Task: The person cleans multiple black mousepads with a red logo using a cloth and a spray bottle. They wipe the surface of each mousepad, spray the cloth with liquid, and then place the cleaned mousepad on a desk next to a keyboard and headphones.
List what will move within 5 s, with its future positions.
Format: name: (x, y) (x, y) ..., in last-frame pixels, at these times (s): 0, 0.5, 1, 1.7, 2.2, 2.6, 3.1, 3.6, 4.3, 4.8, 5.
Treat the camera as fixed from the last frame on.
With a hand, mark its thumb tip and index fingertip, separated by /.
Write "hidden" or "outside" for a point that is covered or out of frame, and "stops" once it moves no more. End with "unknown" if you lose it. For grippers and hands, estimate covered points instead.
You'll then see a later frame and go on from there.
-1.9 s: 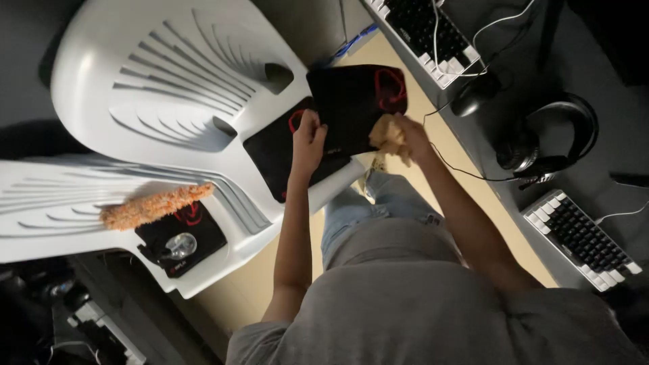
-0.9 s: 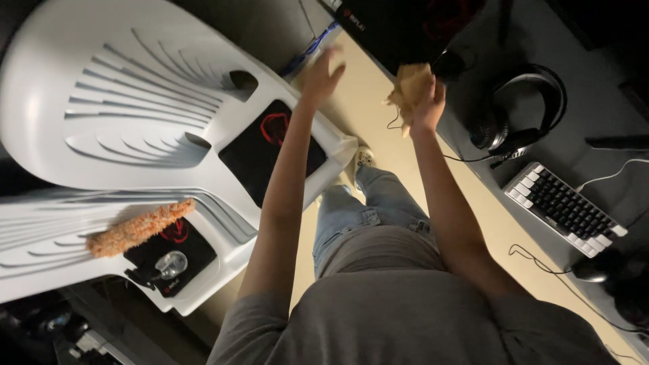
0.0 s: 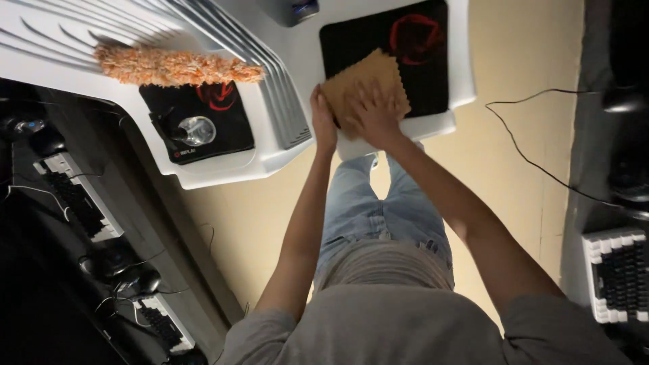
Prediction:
tan cleaning cloth: (367, 91) (350, 44) (359, 53) (381, 82) (431, 10) (421, 82) (389, 39) (427, 86) (509, 135) outside outside
black mousepad with red logo: (385, 61) (385, 61) (385, 61) (385, 61) (385, 61) (385, 61) (385, 61) (385, 61) (506, 86) outside outside
left hand: (321, 98)/(321, 87) (313, 103)/(316, 84) (336, 101)/(324, 81) (341, 110)/(336, 77) (347, 110)/(341, 77) (348, 109)/(342, 80) (346, 112)/(327, 80) (349, 116)/(341, 88) (524, 96)/(508, 93) outside outside
right hand: (351, 122)/(349, 103) (327, 72)/(332, 39) (333, 78)/(341, 42) (364, 110)/(367, 73) (413, 29)/outside (395, 101)/(409, 68) (372, 70)/(372, 31) (412, 105)/(420, 77) (534, 111)/(507, 86) outside outside

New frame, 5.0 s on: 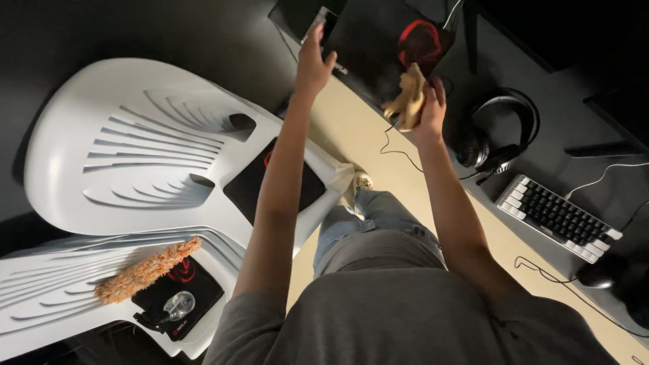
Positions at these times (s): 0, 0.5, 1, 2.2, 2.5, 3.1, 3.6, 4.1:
tan cleaning cloth: (408, 98) (354, 150) (291, 205) (239, 168) (273, 146) (277, 146) (265, 202) (306, 153)
black mousepad with red logo: (387, 51) (398, 71) stops
left hand: (336, 51)/(324, 25) (291, 170)/(288, 164) (259, 221)/(257, 217) (264, 216)/(237, 208) (273, 217)/(240, 207) (271, 217)/(238, 207) (249, 219)/(232, 211) (275, 220)/(250, 211)
right hand: (429, 86)/(432, 74) (369, 131)/(346, 126) (292, 227)/(277, 211) (235, 191)/(225, 170) (266, 166)/(261, 144) (260, 163)/(263, 139) (266, 233)/(251, 216) (305, 169)/(293, 151)

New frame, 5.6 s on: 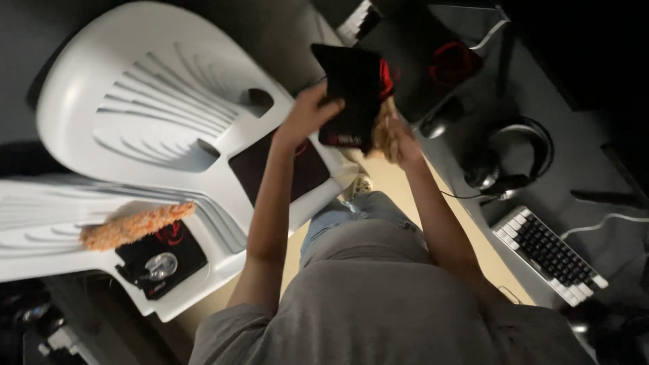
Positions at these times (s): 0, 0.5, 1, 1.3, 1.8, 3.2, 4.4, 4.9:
tan cleaning cloth: (386, 132) (450, 94) (343, 97) (286, 126) (254, 61) (286, 33) (323, 88) (348, 110)
black mousepad with red logo: (355, 97) (437, 14) stops
black mousepad with red logo: (276, 168) (276, 168) (276, 168) (276, 168) (276, 168) (276, 168) (276, 168) (307, 70)
left hand: (339, 101)/(342, 87) (368, 44)/(357, 18) (273, 139)/(265, 135) (260, 134)/(259, 132) (255, 119)/(252, 117) (283, 119)/(255, 105) (272, 124)/(261, 122) (305, 82)/(301, 75)
right hand: (393, 113)/(375, 106) (470, 77)/(460, 77) (352, 85)/(346, 84) (277, 140)/(273, 127) (242, 75)/(235, 56) (274, 57)/(270, 28) (320, 98)/(315, 87) (352, 85)/(334, 95)

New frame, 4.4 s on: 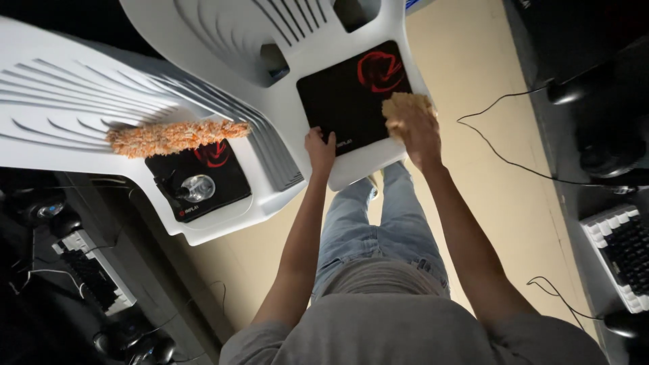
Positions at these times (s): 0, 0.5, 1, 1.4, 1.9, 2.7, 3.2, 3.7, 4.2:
tan cleaning cloth: (408, 117) (429, 147) (535, 104) (605, 70) (434, 94) (341, 41) (387, 30) (359, 88) (388, 4)
black mousepad with red logo: (355, 98) (395, 111) (529, 43) outside stops
left hand: (331, 133)/(318, 127) (400, 127)/(395, 113) (533, 27)/outside outside (356, 110)/(348, 101) (327, 112)/(320, 104) (358, 117)/(333, 95) (350, 110)/(322, 93) (350, 117)/(332, 95)
right hand: (401, 128)/(398, 112) (444, 119)/(417, 123) (558, 92)/(556, 82) (645, 57)/outside (436, 82)/(444, 71) (324, 68)/(321, 41) (365, 54)/(376, 21) (351, 116)/(345, 89) (372, 22)/outside

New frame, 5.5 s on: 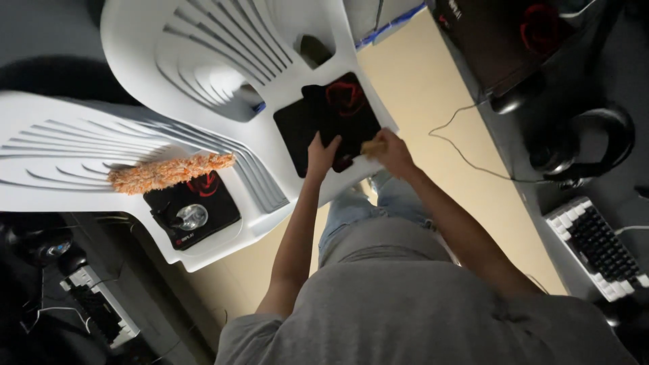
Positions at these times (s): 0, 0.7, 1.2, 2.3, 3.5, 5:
tan cleaning cloth: (373, 148) (448, 115) (496, 74) (305, 78) (359, 98) (314, 87)
black mousepad with red logo: (340, 120) (440, 54) (504, 6) stops
left hand: (338, 136)/(328, 132) (420, 50)/(415, 25) outside (300, 135)/(298, 131) (334, 133)/(309, 114) (311, 126)/(292, 114)
right hand: (371, 152)/(376, 141) (461, 91)/(460, 89) (529, 53)/(530, 52) (297, 97)/(294, 81) (352, 121)/(343, 103) (300, 111)/(297, 89)

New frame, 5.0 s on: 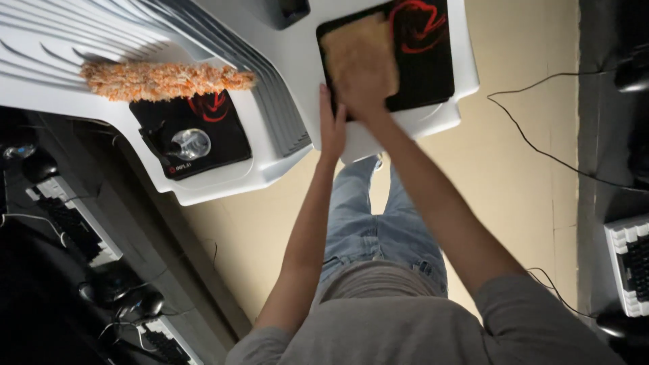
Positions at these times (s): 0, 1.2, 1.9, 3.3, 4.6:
tan cleaning cloth: (359, 56) (419, 104) (435, 162) (436, 107) (333, 50)
black mousepad with red logo: (387, 59) (387, 59) (449, 60) outside hidden
left hand: (345, 108)/(324, 87) (327, 107)/(314, 108) (436, 116)/(443, 102) (431, 112)/(430, 84) (299, 103)/(301, 86)
right hand: (334, 83)/(336, 54) (414, 118)/(413, 100) (446, 132)/(431, 114) (461, 93)/(459, 66) (311, 62)/(309, 20)

